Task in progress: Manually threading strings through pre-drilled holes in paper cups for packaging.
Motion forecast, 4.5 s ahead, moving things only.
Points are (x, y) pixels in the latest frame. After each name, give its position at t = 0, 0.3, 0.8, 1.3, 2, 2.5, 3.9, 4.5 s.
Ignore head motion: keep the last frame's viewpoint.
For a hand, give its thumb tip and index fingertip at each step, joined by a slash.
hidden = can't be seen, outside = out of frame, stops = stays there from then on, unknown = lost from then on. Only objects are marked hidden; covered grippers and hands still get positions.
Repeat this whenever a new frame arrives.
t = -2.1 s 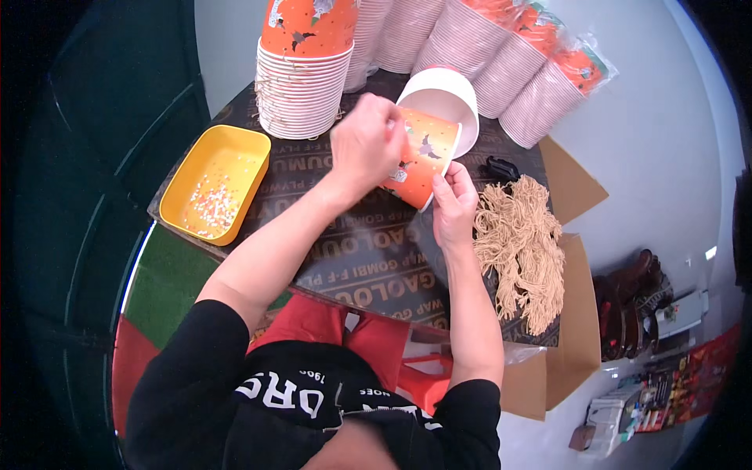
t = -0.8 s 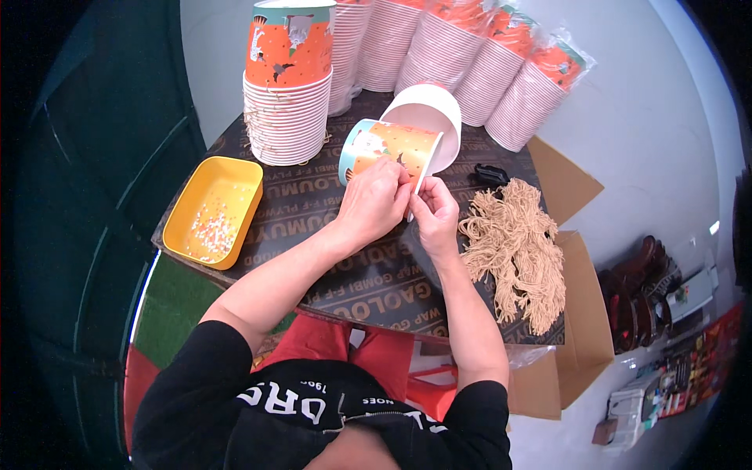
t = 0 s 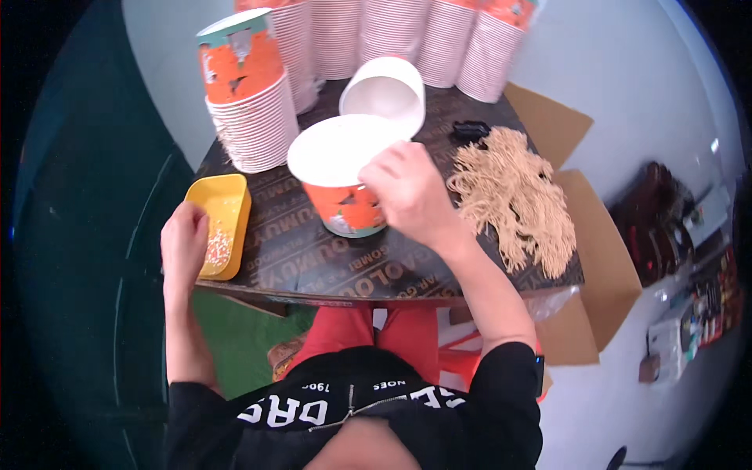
orange printed paper cup: (347, 176) (335, 187) (335, 188) (335, 188) (335, 188) (335, 188) (335, 188) (345, 202)
tan twine string: hidden hidden hidden (461, 250) (423, 263) (408, 255) (422, 260) (444, 253)
left hand: (201, 216)/(199, 218) (206, 235)/(202, 238) (237, 228)/(240, 224) (270, 258)/(279, 261) (368, 294)/(376, 305) (357, 284)/(358, 293) (341, 286)/(350, 257) (331, 240)/(329, 236)
right hand: (377, 185)/(370, 179) (372, 221)/(362, 208) (522, 216)/(521, 212) (474, 257)/(484, 255) (369, 318)/(370, 313) (394, 284)/(393, 268) (361, 290)/(360, 290) (394, 258)/(399, 264)

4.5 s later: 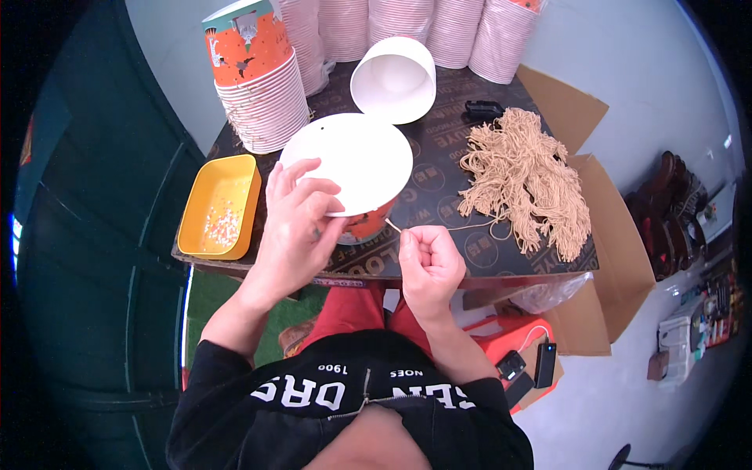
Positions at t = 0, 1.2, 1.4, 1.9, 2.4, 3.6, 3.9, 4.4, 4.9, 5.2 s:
orange printed paper cup: (350, 179) (353, 184) (352, 184) (352, 184) (356, 181) (370, 181) (364, 181) (360, 179) (363, 172) (363, 171)
tan twine string: (452, 229) (451, 229) (452, 229) (452, 229) (418, 214) (413, 191) (420, 174) (415, 178) (410, 171) (407, 174)
left hand: (337, 217)/(334, 212) (345, 199)/(366, 178) (363, 200)/(385, 186) (379, 195)/(375, 201) (400, 201)/(400, 202) (407, 202)/(405, 201) (406, 188)/(403, 186) (405, 197)/(400, 191) (390, 184)/(388, 175) (397, 183)/(391, 176)
right hand: (402, 235)/(406, 240) (390, 223)/(397, 228) (388, 221)/(395, 225) (392, 222)/(391, 224) (428, 216)/(421, 227) (418, 199)/(419, 190) (419, 201)/(423, 195) (418, 186)/(414, 178) (415, 182)/(411, 171) (414, 178)/(403, 167)

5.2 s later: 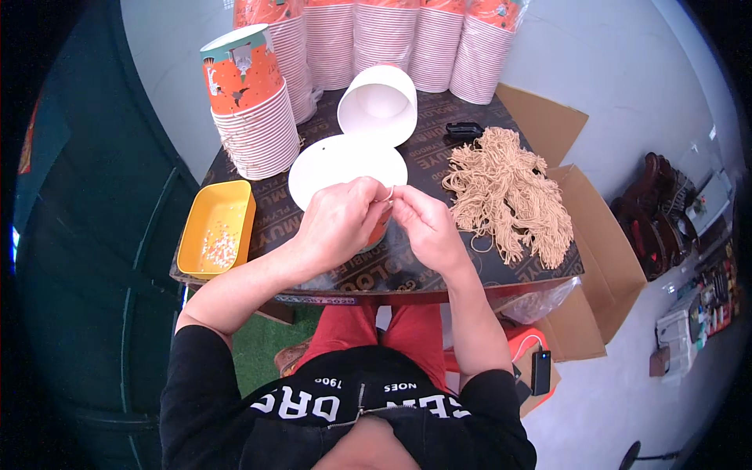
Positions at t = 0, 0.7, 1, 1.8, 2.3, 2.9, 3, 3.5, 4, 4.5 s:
tan twine string: (390, 195) (391, 196) (387, 200) (388, 207) (387, 206) (386, 199) (385, 200) (404, 213) (414, 228) (415, 212)
left hand: (381, 203)/(376, 197) (371, 195)/(367, 194) (365, 184)/(361, 182) (375, 208)/(374, 203) (381, 201)/(376, 197) (376, 195)/(376, 191) (374, 200)/(375, 195) (377, 202)/(374, 202) (378, 204)/(372, 205) (346, 189)/(351, 190)
right hand: (396, 198)/(386, 189) (393, 214)/(396, 213) (390, 227)/(392, 224) (393, 201)/(394, 202) (391, 202)/(389, 201) (396, 205)/(388, 207) (397, 204)/(388, 207) (411, 218)/(412, 211) (434, 226)/(424, 234) (443, 211)/(434, 214)

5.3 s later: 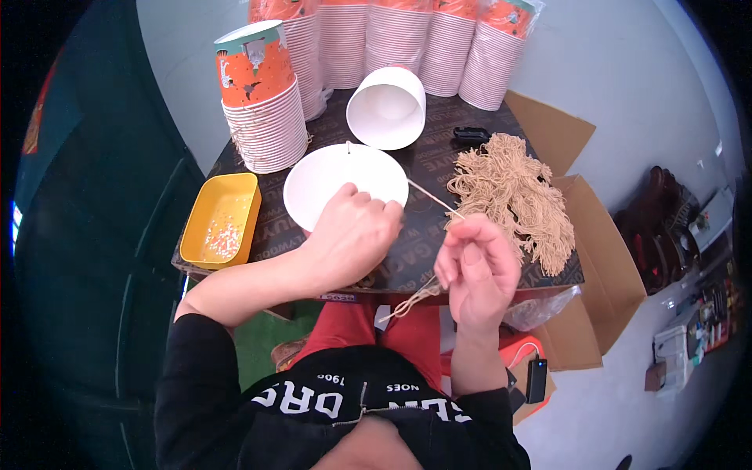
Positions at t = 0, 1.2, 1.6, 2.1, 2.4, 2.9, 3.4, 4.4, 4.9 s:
orange printed paper cup: (347, 202) (366, 190) stops
tan twine string: (435, 199) (440, 160) (426, 204) (426, 204) (426, 204) (429, 203) (434, 154) (391, 241) (426, 207)
tan twine string: (411, 301) (426, 234) (367, 277) (455, 255) (457, 251) stops
left hand: (383, 231)/(378, 225) (389, 317)/(388, 324) (349, 273)/(360, 273) (337, 271)/(349, 271) (350, 276)/(360, 281) (357, 287)/(365, 292) (392, 291)/(399, 292) (387, 263)/(383, 265) (344, 233)/(342, 210)
right hand: (475, 245)/(459, 227) (462, 177)/(453, 170) (407, 269)/(383, 246) (526, 199)/(525, 194) (492, 206)/(498, 187) (447, 205)/(447, 204) (481, 161)/(473, 160) (406, 271)/(408, 249) (450, 197)/(442, 201)

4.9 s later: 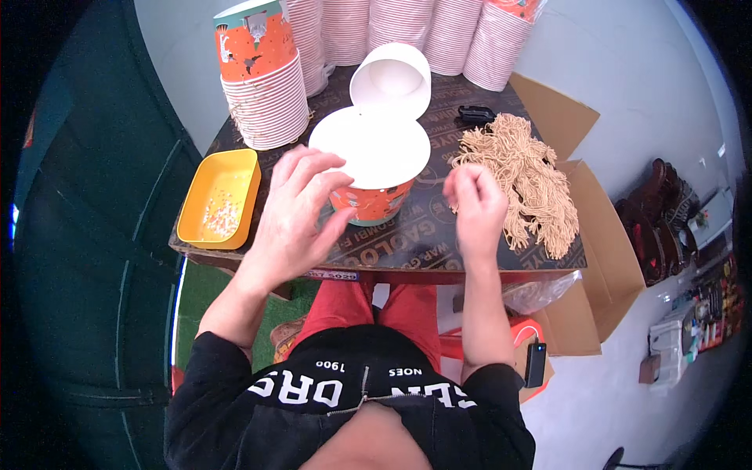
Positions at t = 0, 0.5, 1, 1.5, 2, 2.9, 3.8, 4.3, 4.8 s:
orange printed paper cup: (369, 166) (351, 172) (338, 174) (339, 174) (341, 174) (336, 180) stops
tan twine string: (432, 181) (436, 154) (410, 176) (405, 174) (402, 171) (392, 167) (385, 159) (379, 176) (372, 162)
left hand: (346, 209)/(345, 184) (336, 200)/(342, 194) (331, 201)/(334, 195) (329, 196)/(329, 193) (331, 179)/(337, 172) (364, 190)/(359, 190) (381, 188)/(382, 187) stops
right hand: (454, 173)/(446, 177) (471, 183)/(468, 179) (397, 214)/(402, 209) (390, 210)/(394, 207) (384, 205)/(389, 203) (388, 210)/(392, 205) (405, 169)/(393, 150) (401, 179)/(396, 168) (391, 187)/(392, 179)

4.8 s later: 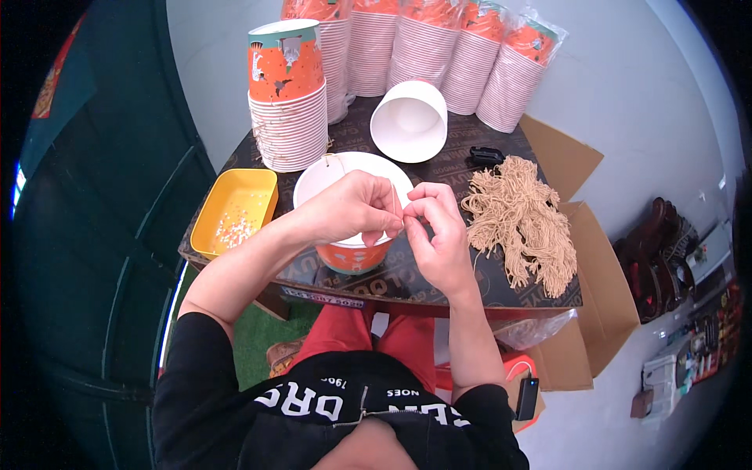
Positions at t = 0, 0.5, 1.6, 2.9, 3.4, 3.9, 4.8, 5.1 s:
tan twine string: (396, 200) (395, 200) (398, 218) (391, 230) (389, 221) (392, 222) (393, 225) (390, 229)
left hand: (397, 227)/(396, 223) (392, 228)/(391, 218) (390, 226)/(384, 218) (379, 209)/(373, 212) (384, 212)/(379, 214) (375, 226)/(373, 222) stops
right hand: (408, 223)/(410, 216) (407, 225)/(408, 217) (400, 229)/(401, 221) (405, 248)/(408, 245) (400, 232)/(404, 227) (400, 231)/(402, 228) (392, 229)/(398, 226) (391, 238)/(399, 231)

